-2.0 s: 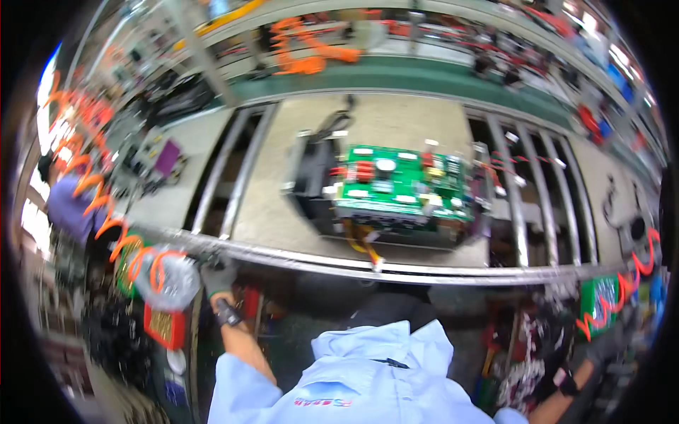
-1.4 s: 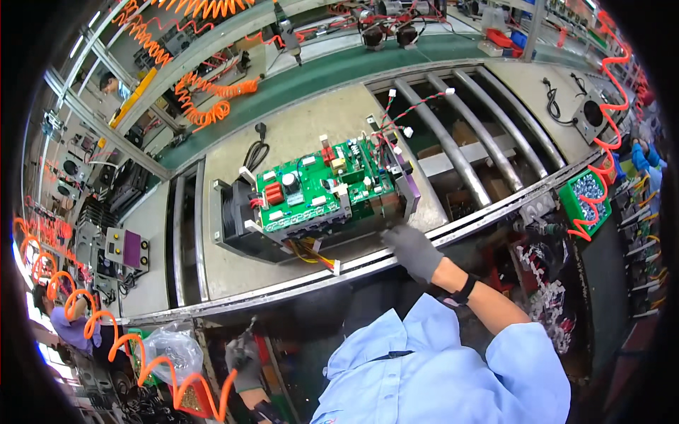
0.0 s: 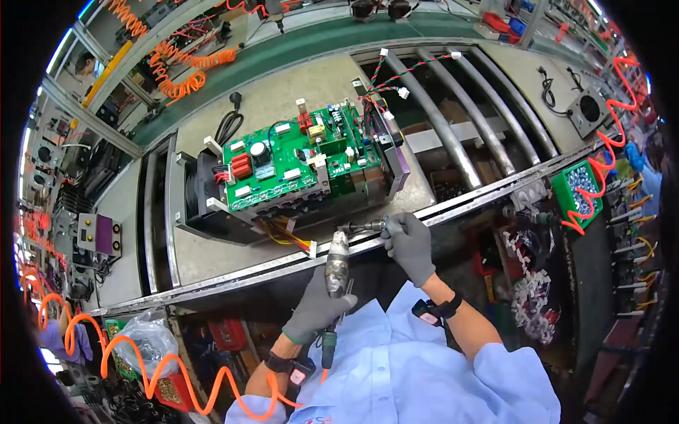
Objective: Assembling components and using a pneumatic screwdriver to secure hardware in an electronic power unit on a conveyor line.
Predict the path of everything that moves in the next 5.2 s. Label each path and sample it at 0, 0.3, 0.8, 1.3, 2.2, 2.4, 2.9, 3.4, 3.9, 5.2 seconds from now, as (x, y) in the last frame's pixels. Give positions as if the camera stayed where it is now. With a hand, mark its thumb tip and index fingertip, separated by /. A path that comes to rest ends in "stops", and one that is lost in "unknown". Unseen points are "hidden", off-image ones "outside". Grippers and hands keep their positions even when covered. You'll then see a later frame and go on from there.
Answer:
pneumatic screwdriver with orange coiled hose: (336, 276) (337, 267) (333, 245) (359, 245) (367, 246) (371, 245) (365, 246) (338, 250) (333, 258) (359, 245)
small metal wrench tool: (368, 226) (372, 216) hidden hidden hidden hidden hidden (394, 218) (387, 205) hidden
left hand: (357, 299)/(342, 273) (355, 290)/(338, 266) (354, 264)/(331, 247) (372, 248)/(344, 234) (378, 245)/(351, 233) (381, 249)/(356, 237) (381, 248)/(352, 237) (359, 259)/(336, 247) (352, 269)/(333, 255) (378, 230)/(346, 224)
right hand: (390, 222)/(387, 224) (388, 212)/(385, 215) (393, 183)/(424, 147) (388, 171)/(415, 154) (398, 170)/(417, 152) (401, 170)/(416, 151) (397, 192)/(417, 167) (390, 226)/(392, 216) (387, 205)/(385, 201) (392, 101)/(383, 94)

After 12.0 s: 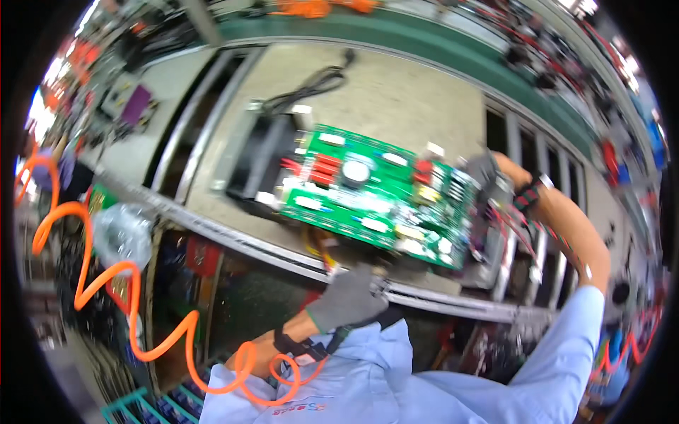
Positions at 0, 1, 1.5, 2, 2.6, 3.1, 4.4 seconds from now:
pneumatic screwdriver with orange coiled hose: (366, 295) (333, 278) (321, 284) (345, 290) (352, 291) (349, 290) (342, 288)
left hand: (380, 296)/(367, 279) (339, 305)/(329, 275) (334, 303)/(328, 278) (350, 320)/(347, 289) (357, 320)/(355, 291) (350, 310)/(350, 286) (345, 315)/(352, 292)
right hand: (476, 165)/(468, 163) (393, 256)/(394, 251) (390, 250)/(391, 245) (414, 277)/(418, 264) (429, 272)/(428, 265) (423, 275)/(431, 273) (414, 266)/(418, 257)

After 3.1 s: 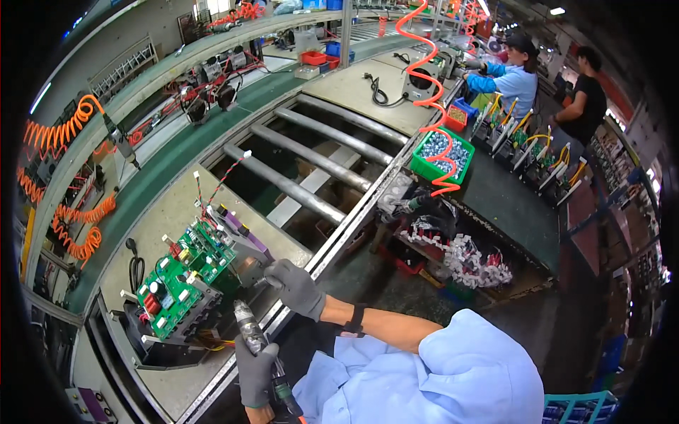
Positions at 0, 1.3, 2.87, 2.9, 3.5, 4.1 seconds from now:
small metal wrench tool: (263, 281) (262, 284) (274, 281) stops
left hand: (272, 347)/(256, 337) (273, 352)/(260, 338) (288, 348)/(270, 331) stops
right hand: (269, 279)/(269, 272) (266, 282)/(265, 276) (288, 268)/(279, 270) (290, 267)/(279, 270) (287, 273)/(283, 266) (286, 273)/(287, 273)

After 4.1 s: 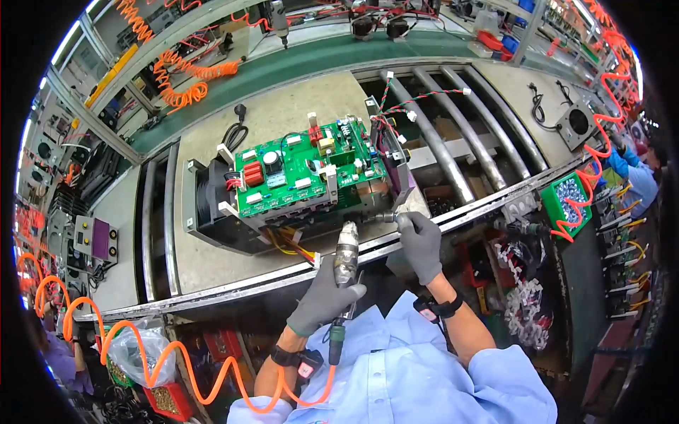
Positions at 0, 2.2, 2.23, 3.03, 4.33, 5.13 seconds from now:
pneumatic screwdriver with orange coiled hose: (346, 265) (368, 247) (368, 246) (381, 249) (364, 256) (370, 256)
left hand: (363, 288)/(347, 260) (379, 217)/(369, 237) (378, 217)/(369, 237) (382, 218)/(367, 232) (368, 227)/(358, 246) (374, 228)/(364, 242)
right hand: (400, 220)/(398, 219) (389, 213)/(394, 203) (389, 213)/(394, 203) (387, 210)/(395, 203) (392, 212)/(398, 206) (392, 212)/(398, 208)

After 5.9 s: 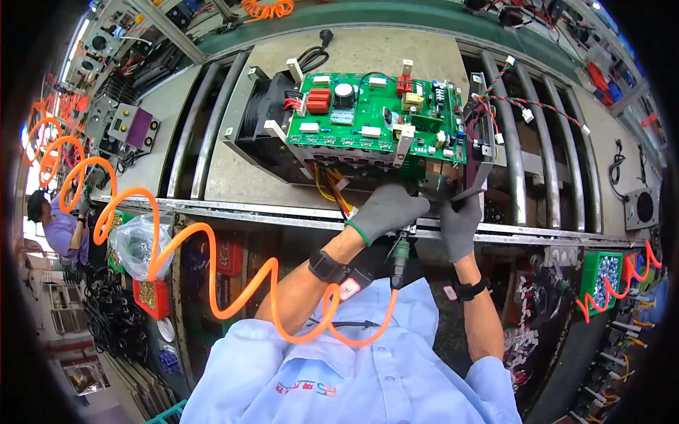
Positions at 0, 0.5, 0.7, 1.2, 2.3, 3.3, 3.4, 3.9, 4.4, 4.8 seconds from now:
pneumatic screwdriver with orange coiled hose: (404, 231) (407, 233) (410, 234) (409, 230) (337, 270) (184, 224) stops
left hand: (424, 205)/(406, 219) (425, 205)/(409, 211) (425, 206)/(409, 212) (425, 203)/(409, 207) (368, 263)/(369, 265) (191, 217)/(194, 225) (184, 220)/(190, 224) (168, 245)/(164, 239) (239, 165)/(219, 170) (239, 159)/(215, 164)
right hand: (446, 196)/(456, 197) (443, 195)/(454, 192) (444, 194)/(455, 188) (445, 192)/(456, 178) (449, 193)/(460, 179) (459, 193)/(468, 179) (462, 194)/(475, 176) (443, 204)/(459, 191) (437, 199)/(462, 166) (401, 171)/(420, 143)

